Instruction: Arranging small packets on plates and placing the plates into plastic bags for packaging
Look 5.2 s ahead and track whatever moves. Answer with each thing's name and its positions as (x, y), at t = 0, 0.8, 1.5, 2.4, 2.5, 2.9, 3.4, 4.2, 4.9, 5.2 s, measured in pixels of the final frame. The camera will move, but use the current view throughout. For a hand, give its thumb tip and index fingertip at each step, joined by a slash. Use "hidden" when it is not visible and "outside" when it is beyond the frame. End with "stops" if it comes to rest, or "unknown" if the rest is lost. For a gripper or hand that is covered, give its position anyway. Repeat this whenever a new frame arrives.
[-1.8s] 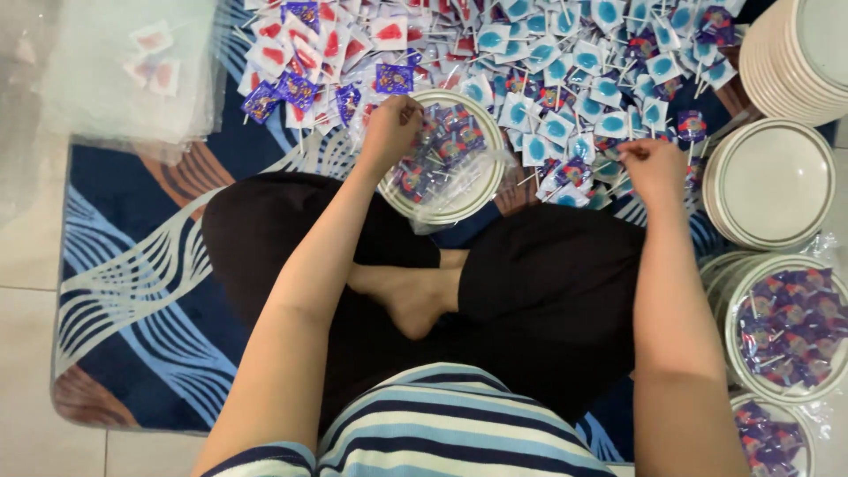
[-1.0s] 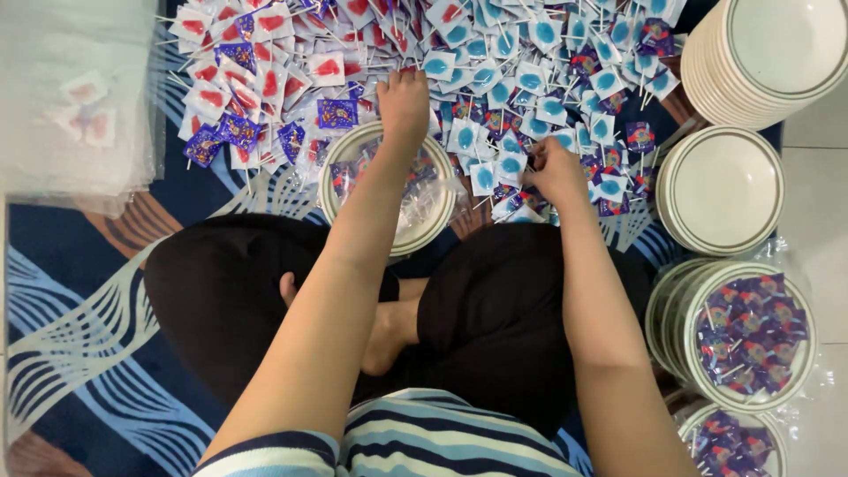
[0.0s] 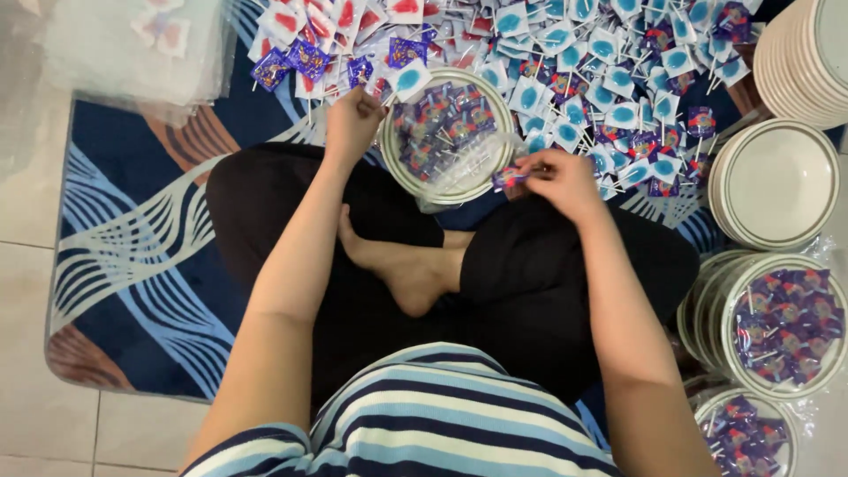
blue lollipop in purple and white wrapper: (409, 80) (468, 139) (423, 110) (436, 102) hidden hidden hidden hidden hidden hidden
blue lollipop in purple and white wrapper: (510, 178) (500, 148) (488, 170) (485, 169) (485, 169) (485, 169) (485, 169) (485, 169) hidden hidden
blue lollipop in purple and white wrapper: hidden hidden hidden (565, 137) (566, 140) (605, 123) (598, 114) (598, 115) (469, 176) (485, 170)
blue lollipop in purple and white wrapper: hidden hidden hidden hidden hidden hidden hidden (533, 58) (411, 123) (410, 112)
left hand: (385, 113)/(378, 108) (432, 145)/(428, 135) (403, 107)/(405, 115) (415, 99)/(418, 97) (438, 86)/(441, 86) (519, 75)/(550, 62) (526, 89)/(546, 79) (529, 75)/(524, 49) (383, 123)/(380, 113) (387, 126)/(388, 119)
right hand: (525, 183)/(520, 169) (510, 152)/(507, 135) (500, 175)/(495, 166) (584, 139)/(583, 138) (582, 142)/(585, 140) (638, 116)/(643, 114) (636, 116)/(645, 115) (634, 119)/(644, 120) (498, 177)/(502, 170) (518, 168)/(522, 166)

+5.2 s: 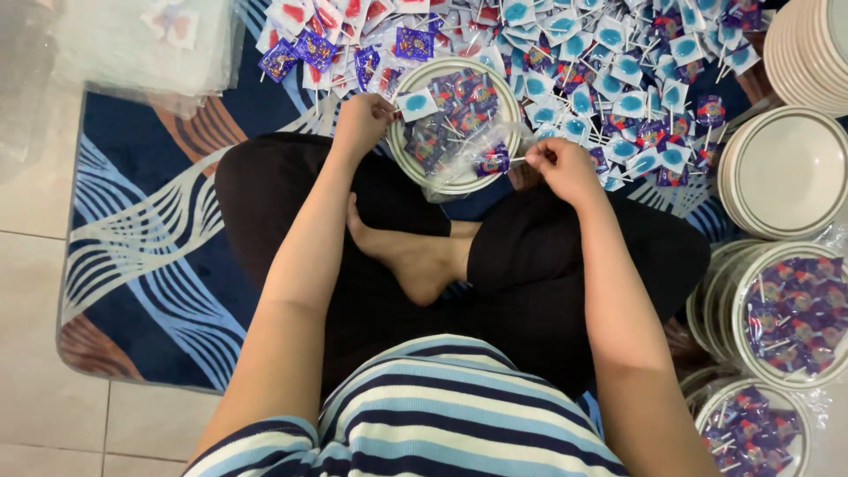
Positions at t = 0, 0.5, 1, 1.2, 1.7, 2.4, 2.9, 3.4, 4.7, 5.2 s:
cream plate filled with purple lollipops: (454, 126) (454, 126) (454, 126) (454, 126) (454, 126) (454, 126) (456, 128) (464, 114) (461, 117) (462, 103)
clear plastic bag: (458, 140) (458, 140) (458, 140) (458, 140) (458, 140) (458, 140) (461, 141) (465, 128) (462, 129) (462, 115)
blue lollipop in purple and white wrapper: (492, 160) (468, 177) (459, 171) (461, 169) (487, 137) (469, 164) hidden hidden hidden hidden
blue lollipop in purple and white wrapper: (416, 103) (446, 111) (448, 118) (448, 122) (443, 121) (418, 109) hidden hidden hidden hidden
left hand: (393, 118)/(394, 111) (420, 118)/(412, 123) (422, 123)/(414, 127) (422, 129)/(419, 124) (428, 126)/(425, 131) (402, 109)/(402, 113) (399, 149)/(392, 147) (405, 144)/(404, 134) (419, 166)/(414, 146) (403, 146)/(401, 135)
right hand: (526, 158)/(529, 155) (497, 159)/(501, 161) (475, 167)/(480, 158) (482, 167)/(484, 160) (499, 138)/(502, 129) (484, 158)/(495, 150) (534, 147)/(536, 112) (529, 166)/(519, 142) (511, 160)/(523, 147) (525, 156)/(526, 146)

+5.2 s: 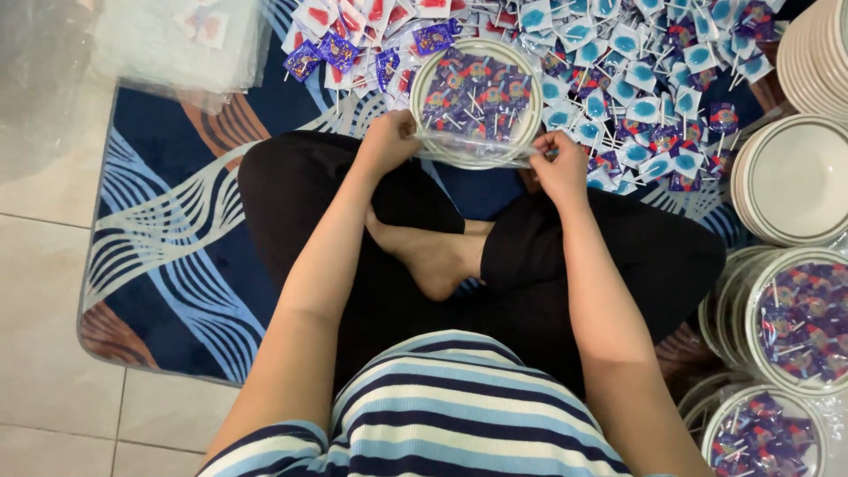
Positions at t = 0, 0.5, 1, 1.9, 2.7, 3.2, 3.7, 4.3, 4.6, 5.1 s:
cream plate filled with purple lollipops: (476, 103) (476, 107) (475, 106) (477, 104) (478, 81) outside outside outside (501, 27) (559, 7)
clear plastic bag: (476, 115) (477, 119) (475, 118) (480, 121) (499, 115) (492, 29) (478, 16) (466, 37) (491, 43) (545, 18)
left hand: (417, 144)/(416, 133) (430, 136)/(428, 133) (418, 136)/(411, 128) (430, 156)/(421, 142) (424, 82)/(413, 78) (388, 30)/(393, 30) (367, 23)/(370, 21) (384, 4)/outside (425, 12)/(422, 2) (443, 53)/(473, 108)
right hand: (536, 156)/(537, 146) (537, 145)/(536, 136) (527, 147)/(537, 139) (550, 150)/(554, 144) (583, 168)/(611, 167) (547, 126)/(554, 111) (517, 163)/(524, 165) (628, 39)/(577, 75) outside (659, 4)/(631, 14)

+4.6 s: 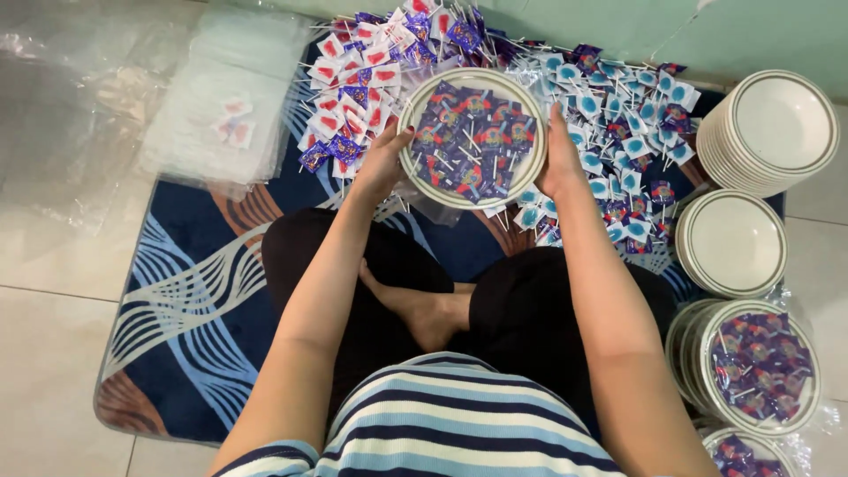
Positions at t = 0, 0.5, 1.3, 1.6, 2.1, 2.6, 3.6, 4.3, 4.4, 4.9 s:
cream plate filled with purple lollipops: (473, 138) (516, 123) (689, 257) (794, 408) outside (766, 457) stops
clear plastic bag: (466, 148) (506, 130) (685, 256) (792, 408) outside (766, 457) stops
empty cream plate with green rim: (735, 241) (735, 241) (735, 241) (735, 241) (735, 241) (735, 241) (730, 223) (594, 170) (536, 171) (461, 195)
left hand: (415, 130)/(412, 120) (430, 158)/(456, 194) (661, 204)/(666, 199) (742, 339)/(764, 342) (807, 451)/(783, 441) (787, 371)/(770, 362) (704, 205)/(682, 203) (535, 163)/(524, 161) (471, 192)/(473, 170) (415, 198)/(413, 193)
right hand: (562, 106)/(516, 115) (587, 124)/(570, 128) (764, 316)/(749, 306) outside outside outside (751, 257)/(773, 258) (654, 175)/(657, 169) (591, 176)/(592, 171) (502, 196)/(507, 193)

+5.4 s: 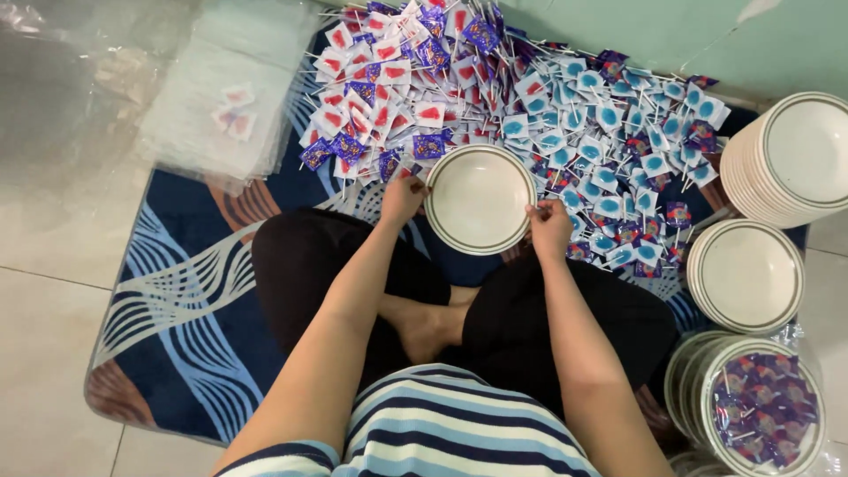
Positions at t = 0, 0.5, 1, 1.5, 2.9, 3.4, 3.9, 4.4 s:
clear plastic bag: hidden (220, 104) (220, 104) (223, 107) (450, 102) (470, 122) (454, 146) (391, 116)
left hand: (426, 191)/(423, 185) (350, 159)/(351, 152) (256, 173)/(246, 149) (259, 165)/(252, 152) (404, 183)/(427, 236) (389, 178)/(433, 216) (427, 209)/(428, 192) (376, 164)/(366, 171)
right hand: (529, 206)/(540, 206) (484, 178)/(486, 176) (337, 158)/(333, 157) (299, 162)/(293, 157) (506, 157)/(504, 158) (515, 181)/(519, 171) (529, 166)/(526, 161) (521, 210)/(535, 212)

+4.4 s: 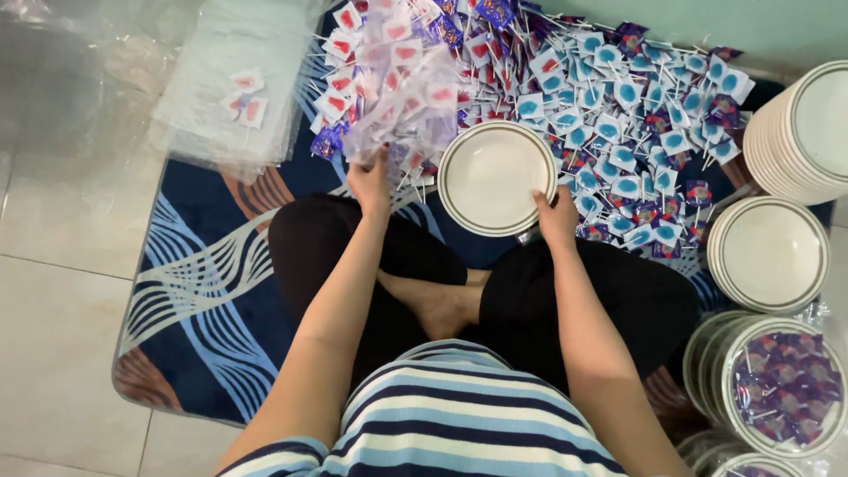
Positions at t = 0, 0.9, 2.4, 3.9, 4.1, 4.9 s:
empty cream plate with green rim: (497, 178) (492, 186) (468, 153) (602, 126) (575, 104) (574, 108)
clear plastic bag: (401, 95) (387, 106) (426, 127) (590, 152) (567, 133) (572, 120)
left hand: (386, 146)/(377, 153) (412, 163)/(416, 170) (460, 194)/(450, 176) (518, 234)/(520, 227) (503, 212)/(505, 215) (493, 190)/(499, 176)
right hand: (534, 190)/(548, 193) (542, 185)/(548, 180) (474, 195)/(514, 184) (592, 178)/(601, 173) (566, 158)/(590, 152) (553, 178)/(610, 152)

